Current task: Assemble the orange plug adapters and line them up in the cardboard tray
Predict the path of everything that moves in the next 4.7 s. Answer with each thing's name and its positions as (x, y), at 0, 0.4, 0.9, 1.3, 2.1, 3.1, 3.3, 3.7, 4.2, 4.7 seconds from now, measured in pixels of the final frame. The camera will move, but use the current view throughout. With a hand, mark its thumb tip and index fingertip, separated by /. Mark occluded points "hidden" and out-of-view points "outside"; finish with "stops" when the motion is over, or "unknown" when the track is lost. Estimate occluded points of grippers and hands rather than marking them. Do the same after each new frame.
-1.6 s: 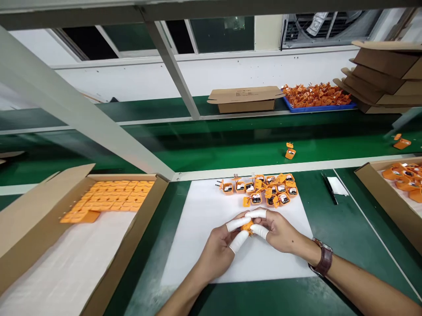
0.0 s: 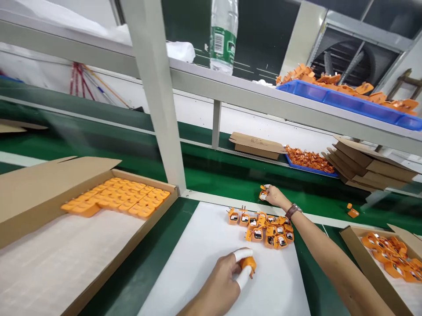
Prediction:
orange plug adapter: (249, 264) (249, 265) (245, 258) (248, 257) (250, 261) (250, 262) (250, 261) (251, 259) (250, 259) (250, 254)
orange plug adapter with open lid: (264, 192) (235, 202) (232, 208) stops
left hand: (253, 270)/(256, 257) (254, 272)/(257, 258) (249, 267)/(251, 249) (253, 264)/(253, 248) (254, 267)/(256, 257) (252, 267)/(255, 257) (252, 267)/(256, 255) (256, 264)/(256, 253) (254, 262)/(253, 252) (252, 254)/(253, 246)
right hand: (257, 196)/(257, 189) (236, 211)/(228, 198) (247, 219)/(240, 207) (255, 262)/(249, 248) (250, 273)/(247, 252) (251, 268)/(248, 253) (249, 269)/(247, 253) (252, 268)/(248, 255) (253, 265)/(247, 250) (253, 270)/(253, 245)

